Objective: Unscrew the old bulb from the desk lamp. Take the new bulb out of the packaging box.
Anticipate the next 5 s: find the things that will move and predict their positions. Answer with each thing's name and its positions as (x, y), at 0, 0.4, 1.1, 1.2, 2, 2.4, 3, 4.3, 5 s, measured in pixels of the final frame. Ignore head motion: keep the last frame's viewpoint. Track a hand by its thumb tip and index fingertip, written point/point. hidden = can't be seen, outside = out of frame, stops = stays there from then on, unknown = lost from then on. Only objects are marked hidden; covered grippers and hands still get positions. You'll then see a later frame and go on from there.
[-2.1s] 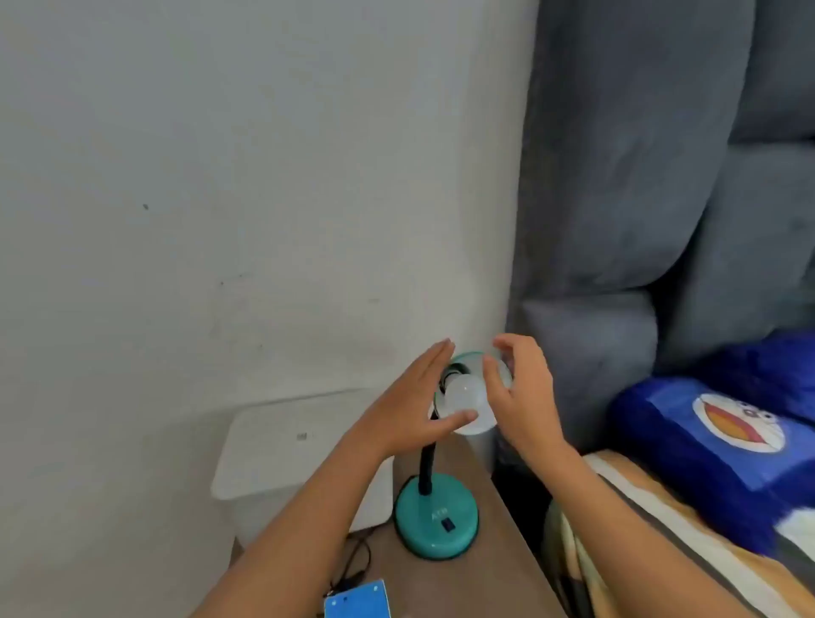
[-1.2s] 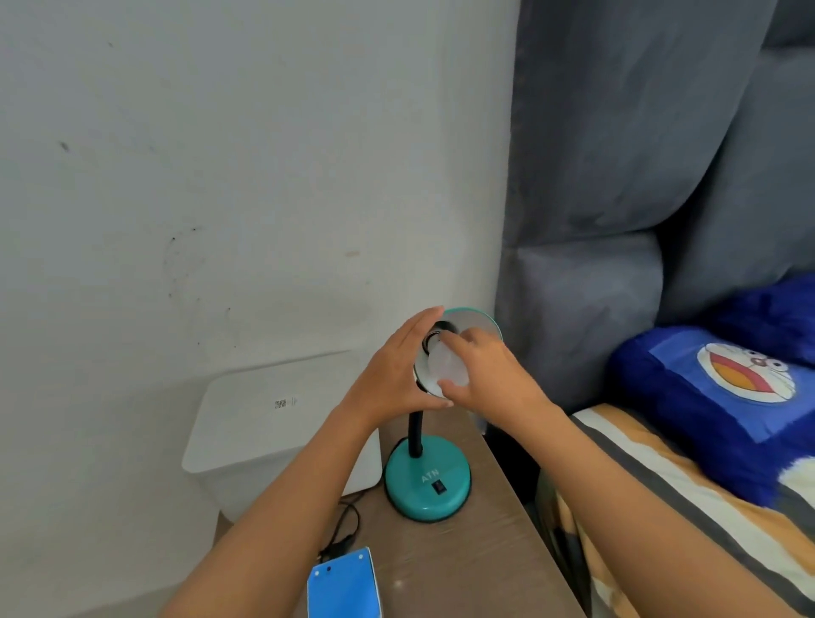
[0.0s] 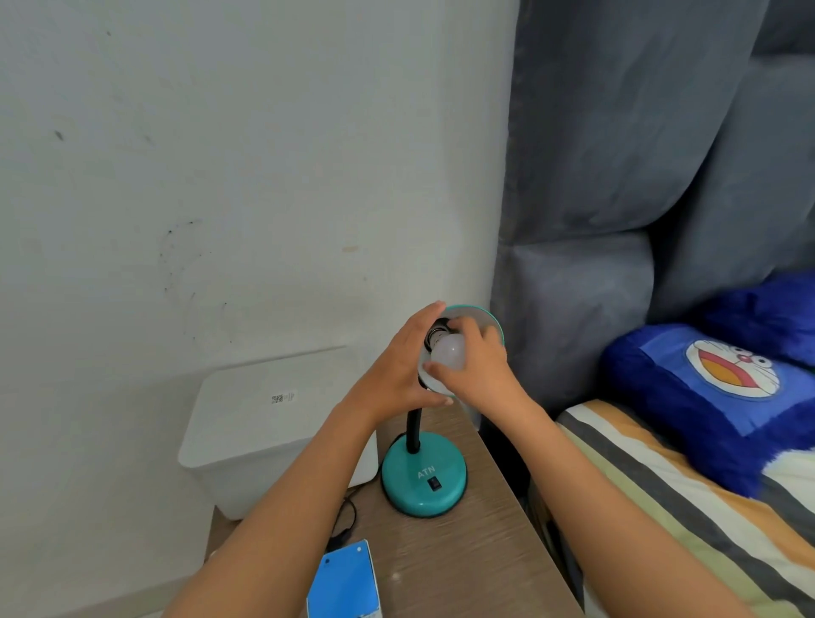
white light bulb: (448, 353) (453, 347) (452, 349) (452, 347) (459, 351) (455, 352) (452, 354) outside outside
blue and white bulb box: (344, 587) (344, 587) (344, 587) (344, 587) (344, 587) (344, 587) (344, 587) outside outside
left hand: (455, 398)/(442, 304) (458, 400)/(445, 304) (453, 399)/(441, 304) (455, 399)/(442, 304) (458, 399)/(442, 303) (456, 399)/(440, 305) (454, 395)/(438, 306) outside/(320, 536) outside/(346, 535)
right hand: (424, 355)/(450, 318) (429, 351)/(452, 322) (432, 354)/(444, 312) (434, 338)/(449, 319) (440, 342)/(463, 336) (430, 344)/(456, 331) (445, 372)/(453, 324) outside/(450, 574) (372, 596)/(363, 551)

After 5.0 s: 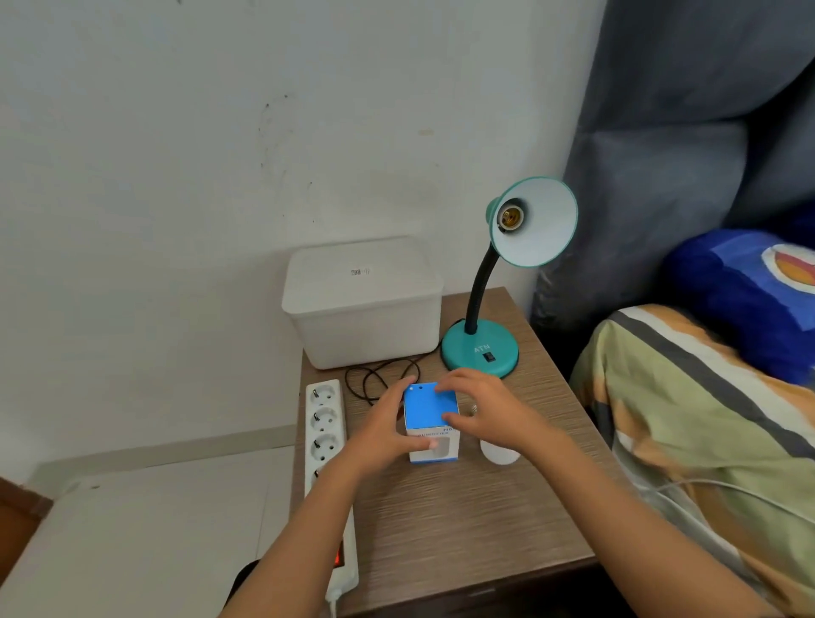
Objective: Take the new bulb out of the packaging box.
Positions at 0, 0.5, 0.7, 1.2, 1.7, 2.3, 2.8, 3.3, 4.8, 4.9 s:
white light bulb: hidden hidden hidden (433, 410) (433, 410) (435, 403) (435, 399) (452, 382) (475, 381) (473, 380)
blue and white bulb box: (432, 420) (432, 420) (433, 422) (434, 420) (437, 420) (440, 422) (439, 421) (434, 415) (435, 406) (434, 404)
left hand: (441, 443)/(416, 375) (439, 444)/(414, 372) (439, 445)/(416, 372) (440, 443)/(417, 370) (442, 441)/(421, 360) (444, 440)/(418, 365) (441, 440)/(415, 366) (441, 435)/(407, 363) (439, 429)/(416, 363) (443, 425)/(415, 362)
right hand: (440, 410)/(432, 383) (434, 416)/(427, 378) (436, 420)/(428, 377) (440, 377)/(440, 393) (450, 335)/(455, 347) (427, 404)/(435, 385) (423, 407)/(435, 384) (436, 398)/(449, 362) (442, 376)/(459, 370) (439, 381)/(455, 364)

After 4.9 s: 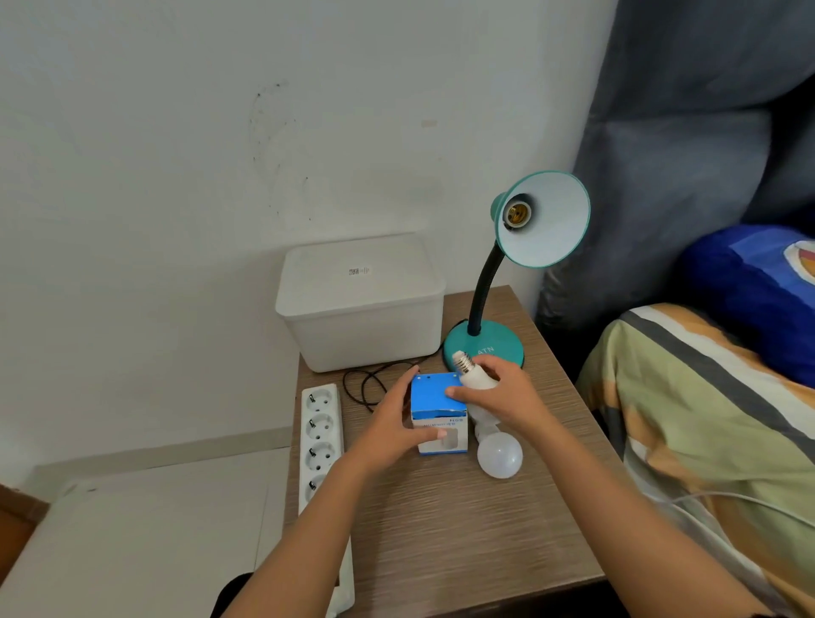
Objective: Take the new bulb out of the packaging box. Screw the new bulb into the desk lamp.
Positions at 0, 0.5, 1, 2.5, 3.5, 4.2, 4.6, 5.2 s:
white light bulb: (480, 389) (477, 394) (465, 397) (545, 255) (528, 219) (529, 211) (530, 217) (540, 208)
left hand: (448, 435)/(418, 368) (441, 431)/(415, 367) (432, 430)/(404, 370) (525, 289)/(493, 196) (524, 269)/(516, 178) stops
right hand: (443, 389)/(460, 370) (440, 400)/(457, 373) (428, 403)/(447, 379) (520, 259)/(549, 243) (510, 225)/(545, 196) (506, 211)/(529, 189) (506, 220)/(538, 201) (525, 184)/(545, 197)

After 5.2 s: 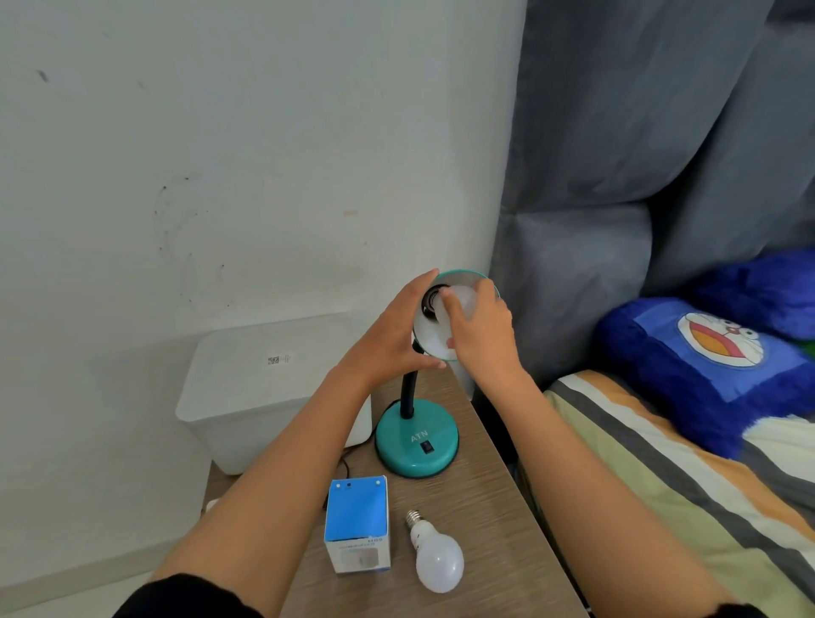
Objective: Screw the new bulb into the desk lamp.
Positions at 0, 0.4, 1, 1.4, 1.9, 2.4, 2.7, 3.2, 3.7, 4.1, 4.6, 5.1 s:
white light bulb: (457, 306) (457, 309) (454, 308) (451, 304) (451, 306) (444, 307) (441, 314) (445, 308) (449, 307) (445, 314) (447, 309) (446, 316)
right hand: (441, 283)/(464, 290) (434, 302)/(466, 295) (442, 296)/(465, 282) (430, 302)/(460, 281) (428, 309)/(472, 293) (427, 307)/(458, 282) (422, 326)/(455, 290) (431, 291)/(462, 303) (426, 296)/(457, 316) (423, 312)/(458, 290) (427, 310)/(461, 285) (426, 324)/(455, 282)

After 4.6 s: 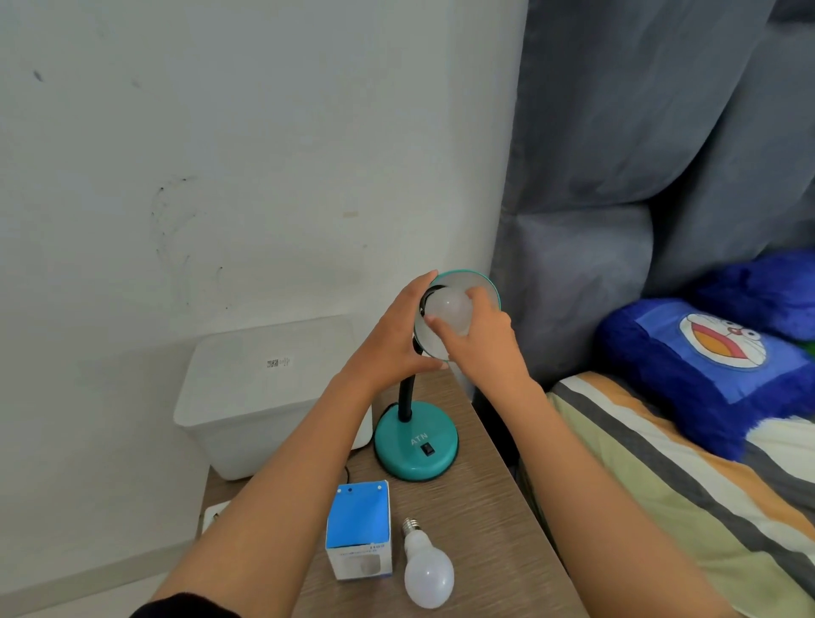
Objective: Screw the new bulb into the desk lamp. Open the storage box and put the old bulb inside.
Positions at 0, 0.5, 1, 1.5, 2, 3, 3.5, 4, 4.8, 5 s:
left hand: (450, 363)/(433, 275) (456, 359)/(434, 272) (455, 362)/(437, 271) (456, 362)/(434, 270) (388, 350)/(372, 291) (241, 385)/(188, 364) (236, 390)/(203, 363) (225, 395)/(192, 386) (224, 404)/(189, 404) (221, 404)/(186, 408)
right hand: (429, 313)/(464, 287) (428, 326)/(457, 284) (445, 298)/(465, 297) (435, 310)/(461, 294) (398, 295)/(413, 259) (332, 363)/(350, 352) (333, 368)/(355, 347) (328, 376)/(366, 364) (330, 380)/(368, 375) (332, 380)/(365, 381)

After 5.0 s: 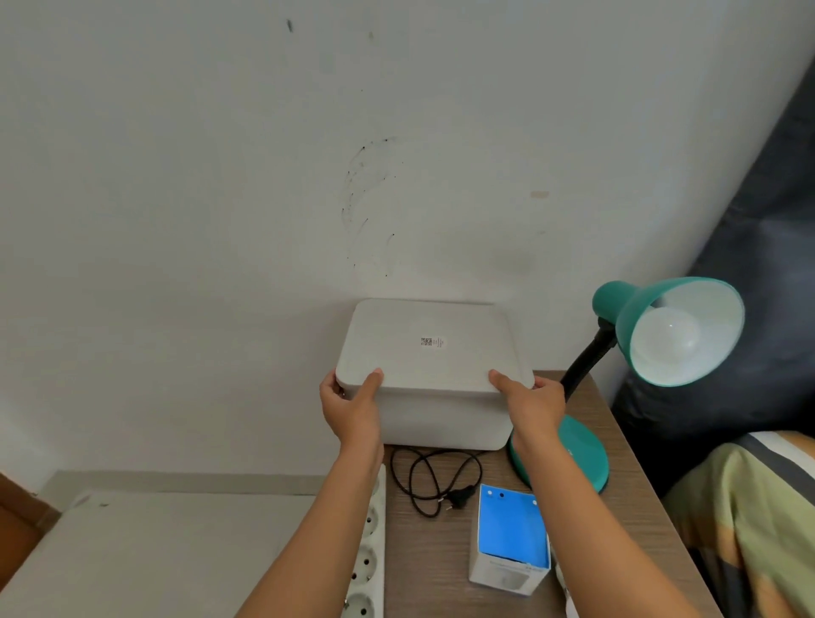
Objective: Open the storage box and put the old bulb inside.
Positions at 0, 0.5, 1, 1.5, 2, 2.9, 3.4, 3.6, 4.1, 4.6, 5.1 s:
white storage box lid: (433, 345) (434, 343) (433, 343) (434, 342) (436, 341) (437, 327) (430, 323) (453, 362) outside outside outside
left hand: (379, 371)/(345, 365) (381, 369)/(348, 361) (397, 371)/(358, 349) (400, 368)/(367, 350) (404, 381)/(365, 348) (405, 376)/(345, 331) (385, 400)/(328, 336) (393, 463)/(323, 370) outside outside outside
right hand: (488, 371)/(516, 379) (486, 372)/(510, 378) (482, 373)/(521, 380) (480, 369)/(529, 366) (483, 374)/(529, 355) (490, 372)/(536, 345) (490, 385)/(545, 340) (525, 435)/(592, 372) outside outside outside

